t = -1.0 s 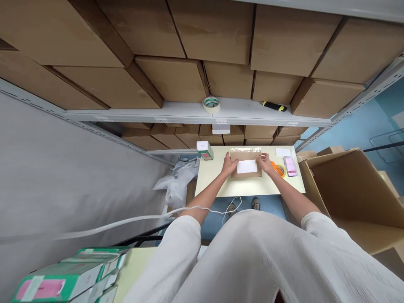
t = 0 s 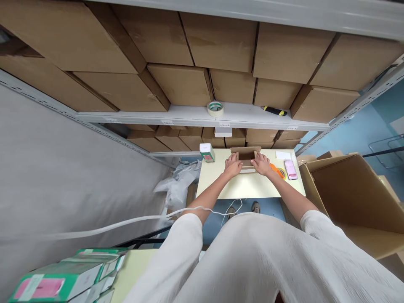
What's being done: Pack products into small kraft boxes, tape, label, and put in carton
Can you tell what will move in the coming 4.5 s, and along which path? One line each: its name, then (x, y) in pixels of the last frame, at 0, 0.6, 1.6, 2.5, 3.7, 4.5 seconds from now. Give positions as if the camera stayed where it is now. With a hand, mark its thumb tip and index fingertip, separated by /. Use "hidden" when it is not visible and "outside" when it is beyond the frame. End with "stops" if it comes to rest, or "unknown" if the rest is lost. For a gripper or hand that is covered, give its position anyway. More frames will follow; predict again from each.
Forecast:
left hand: (241, 164)/(242, 164) (238, 172)/(231, 159) (239, 172)/(237, 161) (246, 246)/(236, 234) outside outside
right hand: (252, 161)/(251, 161) (257, 171)/(259, 161) (259, 173)/(258, 164) (256, 224)/(247, 218) outside outside

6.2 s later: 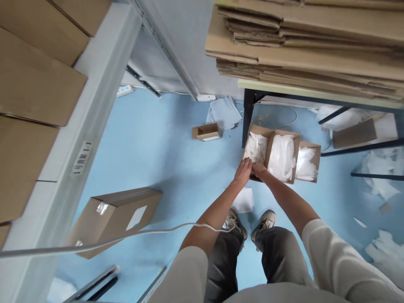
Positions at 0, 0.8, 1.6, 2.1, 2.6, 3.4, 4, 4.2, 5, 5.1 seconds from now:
white packing filler: (256, 151) (280, 154) hidden hidden hidden hidden hidden hidden hidden hidden
left hand: (247, 172)/(253, 159) (272, 166)/(272, 157) unknown
right hand: (250, 171)/(249, 166) (281, 165)/(275, 164) unknown

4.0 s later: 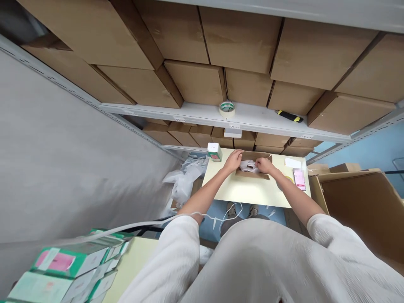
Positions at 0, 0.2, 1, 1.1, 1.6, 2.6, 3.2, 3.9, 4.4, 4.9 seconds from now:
white packing filler: (249, 166) (244, 167) (236, 166) (236, 166) (236, 166) hidden hidden hidden hidden hidden
green and white product box: (215, 151) (215, 151) (213, 155) (213, 155) (215, 147) (256, 162) (252, 163) (253, 163) (252, 166) (253, 167)
left hand: (240, 154)/(245, 152) (234, 153)/(240, 150) (216, 157)/(222, 146) (216, 158)/(222, 148) (209, 147)/(216, 139) (243, 168)/(248, 157) (240, 171)/(244, 160) (240, 169)/(245, 159) (237, 164)/(244, 161) (233, 161)/(236, 153)
right hand: (259, 165)/(254, 167) (256, 165)/(250, 165) (229, 155)/(222, 154) (229, 156)/(223, 155) (224, 157)/(223, 144) (267, 169)/(267, 155) (265, 167)/(262, 155) (264, 169)/(262, 158) (264, 169)/(262, 162) (275, 160)/(274, 158)

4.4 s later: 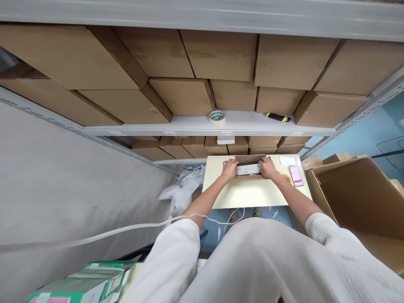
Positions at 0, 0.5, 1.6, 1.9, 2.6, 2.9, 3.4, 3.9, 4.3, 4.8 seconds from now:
orange and blue tape dispenser: (285, 178) (285, 178) (285, 178) (285, 178) (280, 179) (279, 176) (268, 160) (254, 162) (256, 160) (259, 162)
left hand: (235, 169)/(240, 165) (230, 166)/(231, 159) (239, 171)/(243, 166) (243, 174)/(248, 169) (245, 176)/(248, 169) (245, 175)/(247, 169) (243, 175)/(247, 169) (242, 174)/(247, 170) (241, 175)/(246, 169) (241, 166)/(242, 162)
right hand: (261, 170)/(259, 164) (271, 160)/(270, 158) (263, 170)/(263, 164) (268, 170)/(268, 166) (279, 186)/(279, 182) (284, 182)/(283, 176) (277, 162)/(273, 158) (258, 163)/(257, 160) (259, 168)/(261, 162) (263, 169)/(264, 162)

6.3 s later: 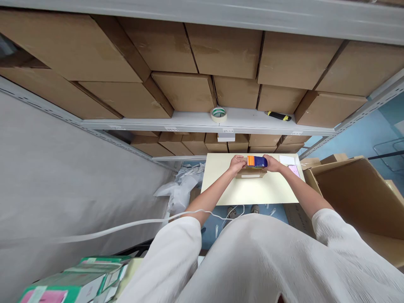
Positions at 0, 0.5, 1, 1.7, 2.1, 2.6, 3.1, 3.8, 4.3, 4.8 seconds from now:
orange and blue tape dispenser: (257, 162) (253, 159) (259, 155) (256, 157) (256, 159) (254, 159) (254, 160) (253, 161) (266, 162) (284, 162)
left hand: (247, 164)/(243, 158) (242, 160)/(233, 154) (232, 156)/(222, 152) (229, 160)/(220, 156) (230, 166)/(223, 161) (233, 167)/(227, 163) (235, 167)/(231, 166) (244, 174)/(243, 156) stops
right hand: (262, 168)/(263, 162) (260, 168)/(260, 160) (264, 163)/(265, 156) (261, 165)/(262, 158) (262, 165)/(262, 158) (259, 165)/(259, 158) (259, 165)/(259, 159) (259, 165)/(258, 160) (277, 165)/(274, 161) (294, 166)/(290, 162)

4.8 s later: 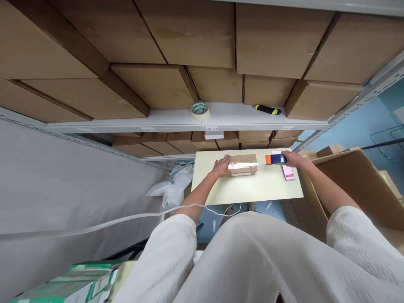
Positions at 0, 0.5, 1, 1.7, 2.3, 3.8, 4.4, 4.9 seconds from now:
orange and blue tape dispenser: (276, 159) (272, 161) (262, 160) (259, 165) (270, 156) (238, 113) stops
left hand: (232, 174)/(231, 157) (232, 174)/(232, 157) (233, 174)/(233, 156) (233, 174)/(233, 157) (232, 175)/(232, 157) (234, 178)/(238, 162) (236, 178)/(237, 162) (254, 174)/(258, 167)
right hand: (285, 164)/(282, 159) (280, 164)/(277, 159) (270, 163)/(267, 157) (264, 168)/(263, 163) (274, 153)/(274, 157) (236, 174)/(238, 163) (244, 174)/(250, 163) (267, 181)/(269, 175)

